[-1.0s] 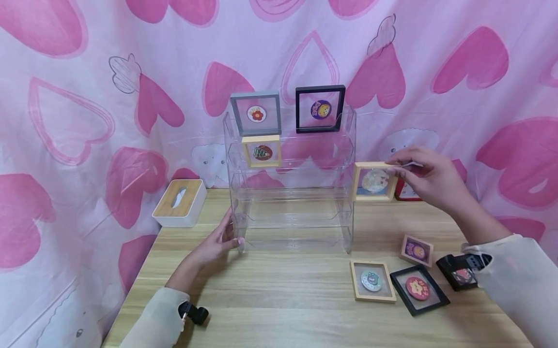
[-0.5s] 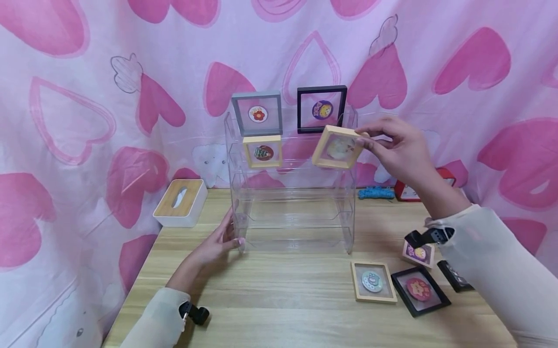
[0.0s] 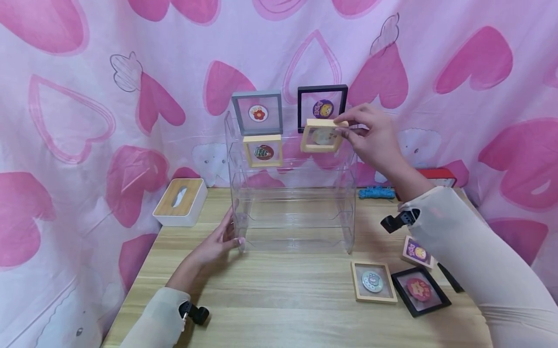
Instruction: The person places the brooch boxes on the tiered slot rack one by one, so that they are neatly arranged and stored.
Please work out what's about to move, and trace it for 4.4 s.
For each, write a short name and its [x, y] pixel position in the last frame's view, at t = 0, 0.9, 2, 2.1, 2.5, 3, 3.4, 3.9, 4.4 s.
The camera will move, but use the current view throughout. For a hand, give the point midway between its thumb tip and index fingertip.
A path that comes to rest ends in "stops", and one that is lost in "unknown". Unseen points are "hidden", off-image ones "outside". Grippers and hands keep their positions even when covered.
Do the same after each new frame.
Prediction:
wooden frame box with pale cream brooch: [323, 136] [320, 148] stops
right hand: [339, 126] [330, 139] [351, 141] [355, 143] [371, 158] [379, 198] [379, 232] [378, 270] [378, 273]

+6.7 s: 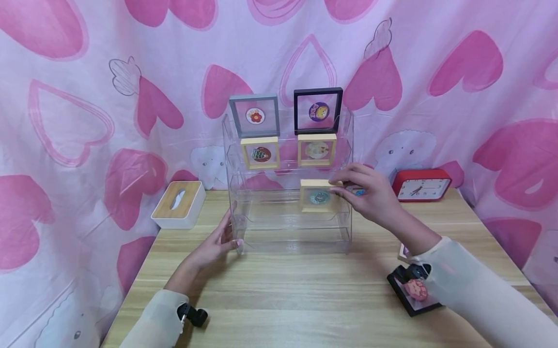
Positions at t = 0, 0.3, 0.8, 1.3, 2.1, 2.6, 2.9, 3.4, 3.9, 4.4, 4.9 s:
wooden frame box with teal brooch: [319, 196] [301, 182] [281, 182] [266, 183] stops
right hand: [333, 189] [313, 176] [290, 176] [274, 178] [274, 177] [274, 177] [274, 177] [274, 177] [273, 179] [271, 180] [276, 179]

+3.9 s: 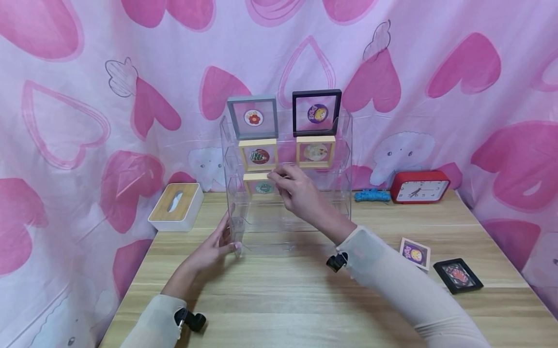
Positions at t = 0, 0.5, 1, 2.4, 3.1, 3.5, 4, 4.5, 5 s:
right hand: [271, 181] [269, 182] [274, 181] [382, 205] [419, 234] [438, 250] [456, 262] [456, 264] [441, 262]

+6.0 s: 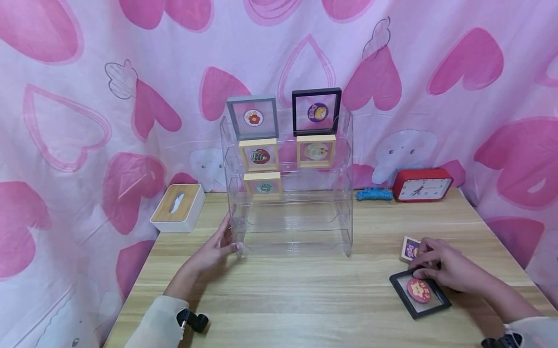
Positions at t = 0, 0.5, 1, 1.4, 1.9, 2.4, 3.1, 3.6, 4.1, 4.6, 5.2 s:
black frame box with red star brooch: [419, 291] [416, 279] [405, 259] [394, 238] [367, 210] [333, 181] [317, 183] stops
right hand: [416, 276] [417, 262] [415, 245] [409, 226] [382, 201] [353, 173] [330, 176] [329, 179] [353, 182] [384, 203] [423, 241]

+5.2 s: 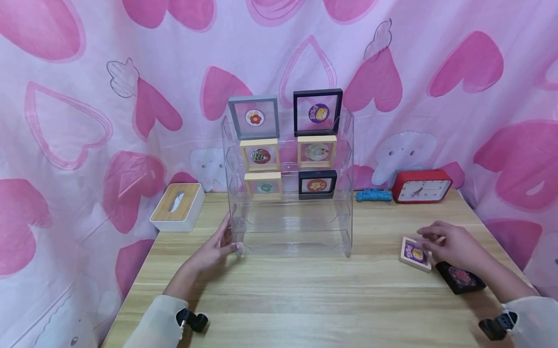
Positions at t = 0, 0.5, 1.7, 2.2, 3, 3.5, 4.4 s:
small wooden box with purple brooch: [416, 253] [417, 255] [409, 238] [389, 224] [336, 213] [294, 210] [265, 215]
right hand: [422, 242] [429, 249] [421, 230] [402, 219] [349, 212] [302, 211] [272, 216]

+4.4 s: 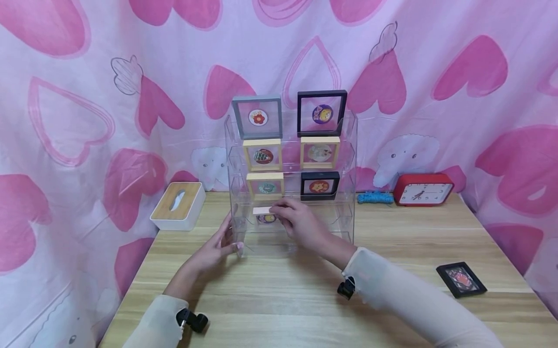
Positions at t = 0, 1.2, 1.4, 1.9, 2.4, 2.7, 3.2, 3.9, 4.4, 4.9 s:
small black box with pink floral brooch: [461, 279] [461, 279] [461, 279] [461, 279] [461, 279] [464, 282] [460, 276] [423, 242] [373, 225] [329, 212]
right hand: [273, 216] [344, 222] [370, 222] [418, 235] [453, 260] [458, 269] [460, 262] [429, 232] [382, 220] [340, 209]

